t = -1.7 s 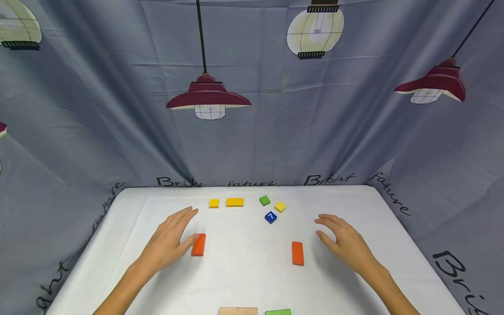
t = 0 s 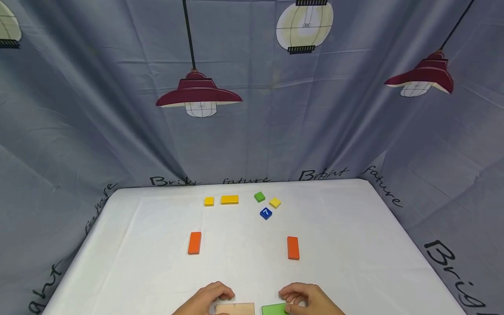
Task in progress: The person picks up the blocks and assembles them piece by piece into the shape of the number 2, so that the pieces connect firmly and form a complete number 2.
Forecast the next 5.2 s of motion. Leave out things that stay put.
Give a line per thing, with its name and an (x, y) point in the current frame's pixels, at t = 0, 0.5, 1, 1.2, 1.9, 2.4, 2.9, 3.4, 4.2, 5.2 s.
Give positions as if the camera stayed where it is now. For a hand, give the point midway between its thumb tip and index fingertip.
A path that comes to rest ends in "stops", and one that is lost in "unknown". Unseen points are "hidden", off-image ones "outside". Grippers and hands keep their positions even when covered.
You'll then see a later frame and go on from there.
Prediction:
long plain wooden block: (235, 310) (235, 310) (233, 308) (234, 303) (235, 285) (235, 280) stops
green rectangular block: (275, 310) (275, 310) (275, 310) (275, 310) (275, 310) (275, 308) (274, 304) (272, 290) (266, 280) (264, 279)
left hand: (237, 310) outside (239, 313) (239, 305) (240, 289) (239, 283) stops
right hand: (286, 303) (283, 314) outside outside outside outside (278, 309) (276, 296) (270, 283) (267, 282)

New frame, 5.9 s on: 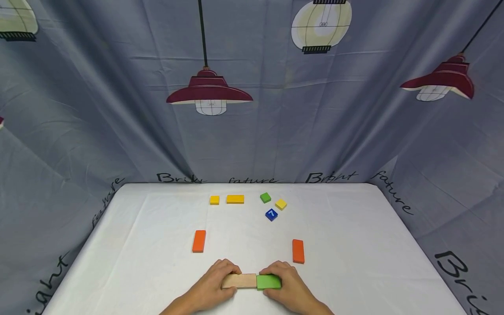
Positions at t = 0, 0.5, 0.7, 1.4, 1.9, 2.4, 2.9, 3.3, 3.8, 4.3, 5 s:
orange rectangular block: (199, 242) (199, 242) (199, 242) (199, 242) (199, 242) (199, 242) (199, 241) (199, 242) (210, 244) (225, 249) (239, 259)
left hand: (244, 285) (244, 286) (244, 286) (244, 285) (235, 266) (206, 236) (203, 241) (204, 243) (214, 246) (229, 250) (244, 260)

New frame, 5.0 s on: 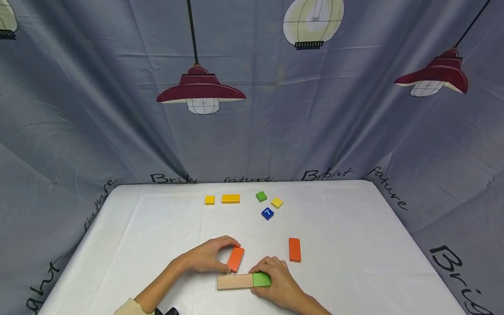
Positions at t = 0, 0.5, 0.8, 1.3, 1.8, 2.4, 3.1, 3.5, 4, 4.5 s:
left hand: (240, 261) (242, 262) (244, 263) (246, 263) (246, 262) (248, 259) (247, 279) stops
right hand: (254, 285) (254, 285) (253, 285) (254, 285) (253, 285) (254, 285) (253, 285) (253, 285) (254, 283) (277, 263)

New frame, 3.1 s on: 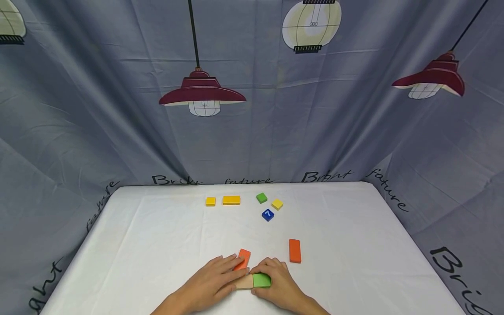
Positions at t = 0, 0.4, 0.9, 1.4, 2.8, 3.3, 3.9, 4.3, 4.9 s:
orange rectangular block: (295, 250) (295, 250) (295, 250) (295, 250) (295, 251) (287, 248) (269, 243) (258, 242) (252, 241)
right hand: (254, 285) (253, 285) (254, 284) (277, 264) (299, 252) (291, 248) (273, 244) (261, 243) (256, 243)

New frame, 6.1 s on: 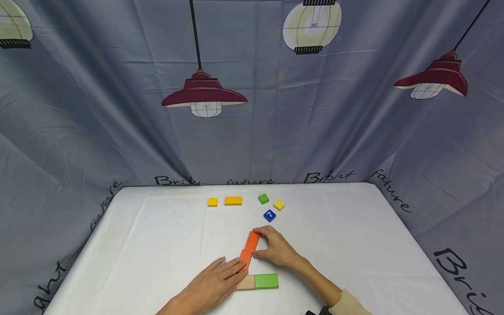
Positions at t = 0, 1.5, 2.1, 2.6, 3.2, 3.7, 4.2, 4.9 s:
blue block with white 7: (269, 215) (269, 215) (269, 215) (270, 215) (264, 217) (257, 223) (255, 225) (255, 226)
right hand: (257, 244) (259, 240) (278, 219) (276, 216) (270, 219) (263, 224) (261, 226) (261, 227)

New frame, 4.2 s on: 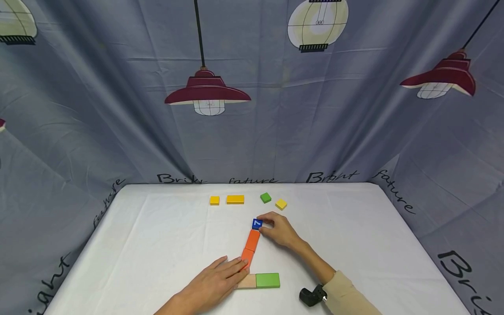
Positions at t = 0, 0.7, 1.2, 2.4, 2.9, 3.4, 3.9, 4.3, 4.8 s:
right hand: (263, 225) (262, 226) (263, 227) (269, 221) (282, 208) (287, 205) (287, 206) (288, 205) (278, 206)

